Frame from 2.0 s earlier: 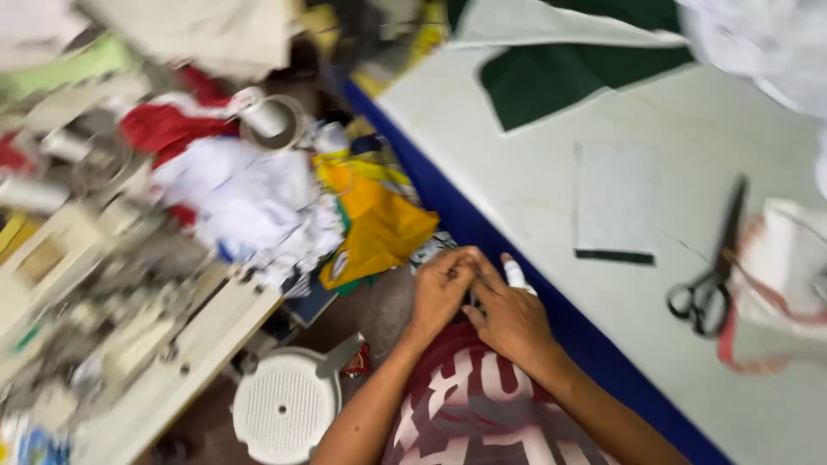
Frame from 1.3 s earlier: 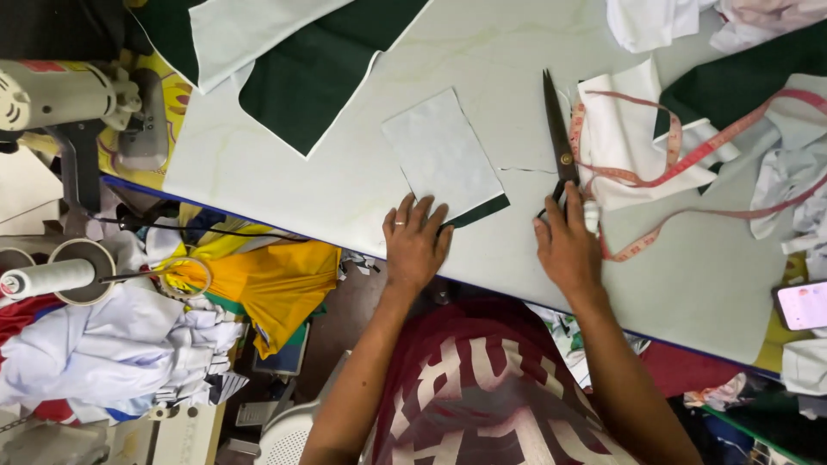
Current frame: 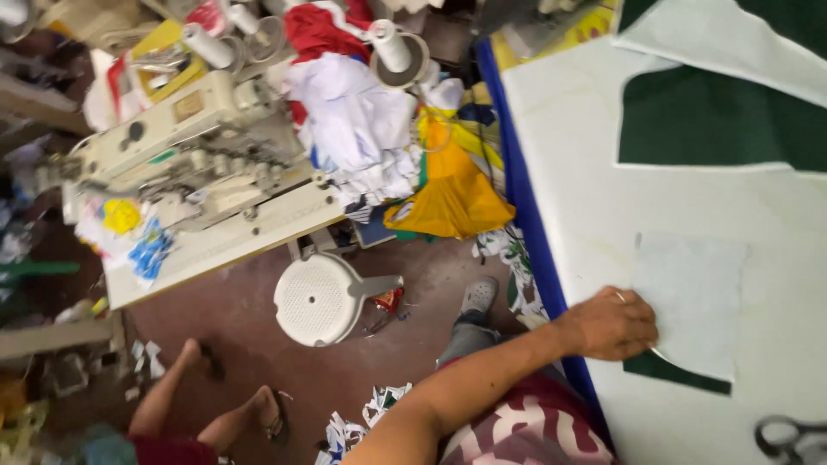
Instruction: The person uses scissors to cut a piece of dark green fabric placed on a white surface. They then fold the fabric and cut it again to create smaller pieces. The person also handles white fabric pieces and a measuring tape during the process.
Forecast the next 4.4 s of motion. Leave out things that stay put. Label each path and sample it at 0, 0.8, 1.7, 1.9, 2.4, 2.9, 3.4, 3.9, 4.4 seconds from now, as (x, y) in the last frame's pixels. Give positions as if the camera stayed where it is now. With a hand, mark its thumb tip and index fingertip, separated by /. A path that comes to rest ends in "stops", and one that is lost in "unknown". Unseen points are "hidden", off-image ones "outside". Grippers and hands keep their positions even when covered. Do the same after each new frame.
black tailor scissors: (795, 442) (795, 442) (795, 442) (795, 442) outside outside stops
long green fabric strip with white backing: (687, 310) (711, 327) (713, 326) (718, 310) (731, 336) (731, 336) outside outside outside
large irregular green fabric with white backing: (730, 39) (730, 39) (730, 39) (730, 39) (797, 38) (757, 175) (724, 169) (769, 44) (750, 22)
green fabric panel with white backing: (711, 127) (711, 127) (711, 127) (711, 127) (751, 137) outside (791, 266) (795, 229) outside
left hand: (653, 348)/(658, 337) (679, 318)/(667, 319) (680, 287)/(719, 268) (714, 206)/(761, 161) (700, 199)/(706, 170) (738, 261)/(758, 248) (712, 137)/(717, 140) outside outside
right hand: (718, 346)/(729, 339) (696, 393)/(732, 392) (716, 378)/(748, 378) (727, 373)/(762, 367) outside (821, 426)/outside (781, 432)/(816, 445) (676, 328)/(685, 313) outside

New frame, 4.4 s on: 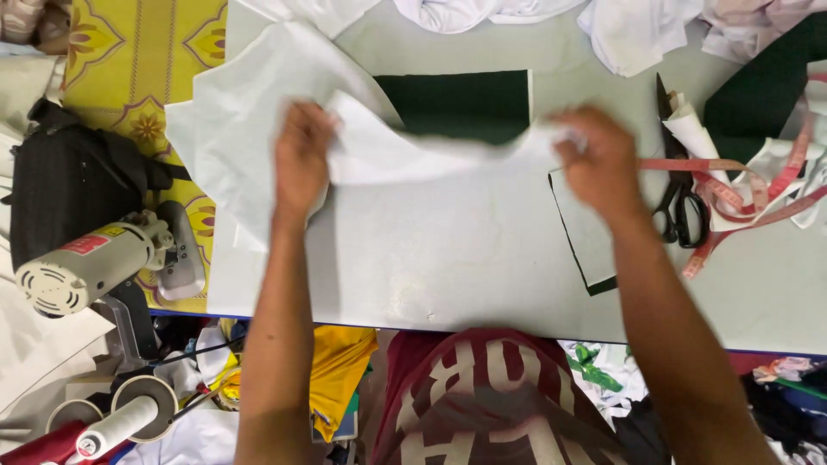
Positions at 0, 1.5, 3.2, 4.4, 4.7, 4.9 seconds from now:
long green fabric strip with white backing: (588, 232) (588, 232) (633, 199) (532, 194) stops
green fabric panel with white backing: (446, 129) (447, 226) (441, 218) stops
left hand: (328, 120)/(322, 124) (359, 205)/(353, 204) (493, 206)/(477, 167) (477, 159)/(481, 148) stops
right hand: (553, 143)/(549, 120) (534, 187)/(537, 191) (636, 247)/(651, 249) (541, 251)/(532, 255) (532, 257)/(530, 260) (534, 260)/(536, 261)

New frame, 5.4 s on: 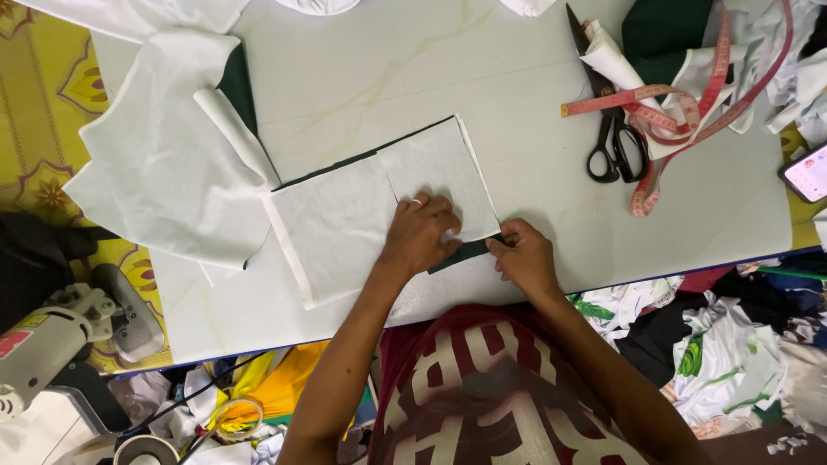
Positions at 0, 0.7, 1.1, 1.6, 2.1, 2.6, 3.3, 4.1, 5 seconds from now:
black tailor scissors: (607, 103) (607, 103) (607, 103) (607, 103) (607, 103) (607, 103) (607, 103) (607, 103) (582, 265)
long green fabric strip with white backing: (439, 183) (431, 126) (418, 147) (437, 156) (437, 158) (420, 154) (425, 159) (422, 160) (417, 154)
left hand: (456, 244)/(455, 231) (315, 9)/(318, 7) (337, 20)/(341, 21) (368, 36)/(370, 39) (375, 51)/(370, 32) (385, 141)/(367, 122) (384, 138)/(375, 119) (383, 139)/(373, 120) (475, 242)/(456, 187)
right hand: (489, 244)/(497, 238) (522, 238)/(525, 235) (499, 260)/(500, 258) (503, 260)/(500, 259) (496, 256)/(501, 259) (465, 283)/(457, 273) (467, 275)/(458, 279) (463, 282)/(462, 285) (578, 319)/(577, 306)

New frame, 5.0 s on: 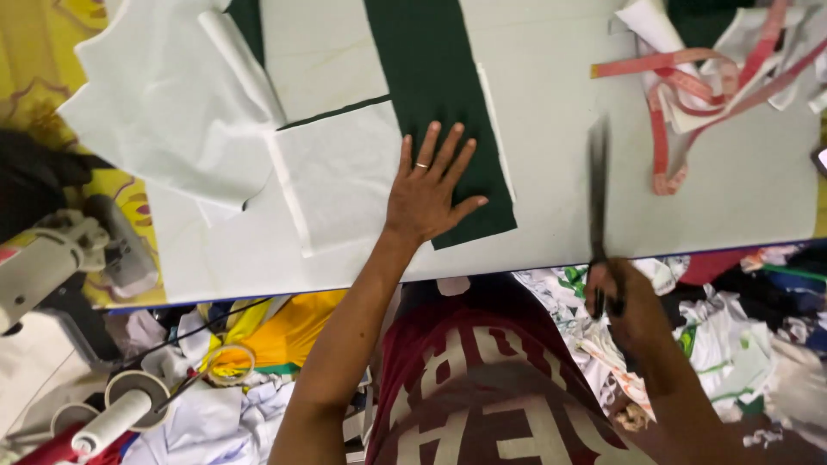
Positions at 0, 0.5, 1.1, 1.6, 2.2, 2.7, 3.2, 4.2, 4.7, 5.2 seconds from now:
black tailor scissors: (598, 232) (537, 271) (527, 251) (528, 249) (525, 235) (519, 217) (521, 207) (511, 170) (507, 171) (502, 155)
left hand: (487, 202)/(474, 141) (490, 210)/(478, 147) (491, 209)/(478, 145) (491, 211)/(478, 147) (491, 210)/(476, 146) (475, 116)/(467, 70) (473, 118)/(465, 70) (471, 117)/(463, 72) stops
right hand: (585, 291)/(584, 279) (541, 334)/(550, 321) (519, 302)/(536, 304) (521, 305)/(536, 311) (512, 287)/(530, 296) (502, 263)/(531, 274) (510, 266)/(526, 273) (490, 225)/(519, 236) (495, 229)/(514, 243) (486, 201)/(513, 226)

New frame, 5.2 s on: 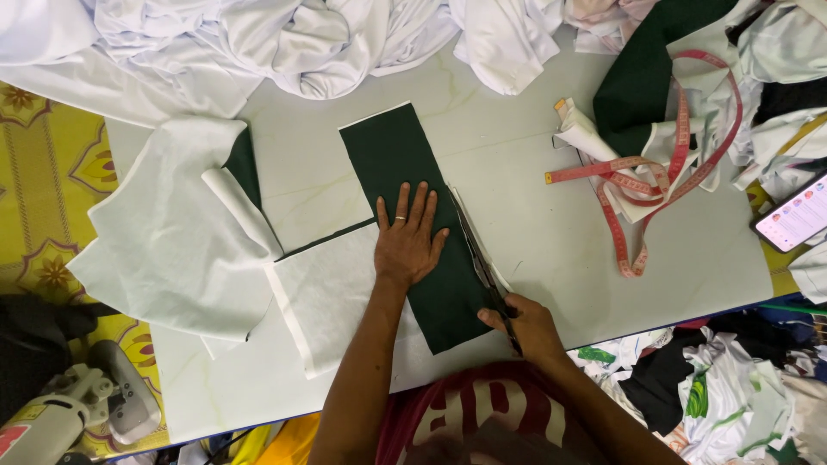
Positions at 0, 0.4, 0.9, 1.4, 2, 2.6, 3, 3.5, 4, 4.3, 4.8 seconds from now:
black tailor scissors: (481, 266) (481, 260) (480, 260) (477, 258) (480, 259) (507, 337) (490, 417) (441, 384) (436, 369) (435, 371) (422, 357)
left hand: (448, 231)/(435, 195) (449, 230)/(436, 193) (449, 231)/(434, 194) (448, 230)/(433, 193) (449, 231)/(433, 195) (448, 235)/(450, 203) (393, 249)/(396, 227) (377, 270)/(385, 247) stops
right hand: (474, 306)/(503, 325) (470, 298)/(500, 313) (470, 299)/(499, 319) (470, 296)/(496, 314) (473, 297)/(500, 312) (501, 388)/(513, 398) outside (444, 446)/(451, 445) (434, 423)/(445, 428) (432, 431)/(449, 441) (413, 410)/(440, 426)

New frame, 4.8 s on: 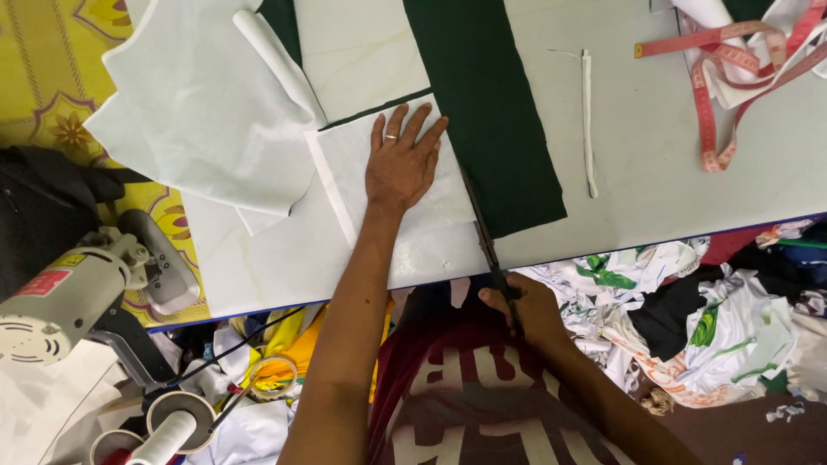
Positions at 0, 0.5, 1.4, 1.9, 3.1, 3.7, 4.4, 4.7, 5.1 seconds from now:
black tailor scissors: (485, 238) (481, 227) (473, 190) (470, 180) (663, 159) (718, 136) (728, 147) stops
long green fabric strip with white backing: (485, 106) (485, 106) (485, 106) (485, 106) (484, 100) (535, 0) outside (477, 6) (452, 55)
rectangular green fabric piece with white backing: hidden hidden hidden hidden hidden (549, 96) outside (565, 96) (569, 111)
left hand: (436, 145)/(446, 120) (435, 141)/(437, 113) (435, 139)/(425, 105) (435, 138)/(423, 105) (511, 199)/(499, 170) (508, 27)/(512, 16) outside outside (433, 69)/(425, 66)
right hand: (474, 289)/(499, 307) (474, 274)/(496, 292) (464, 226)/(488, 246) (457, 216)/(484, 234) (624, 216)/(657, 214) (694, 167)/(713, 146) (625, 133)/(628, 98) (590, 110)/(605, 68) (629, 101)/(642, 77)

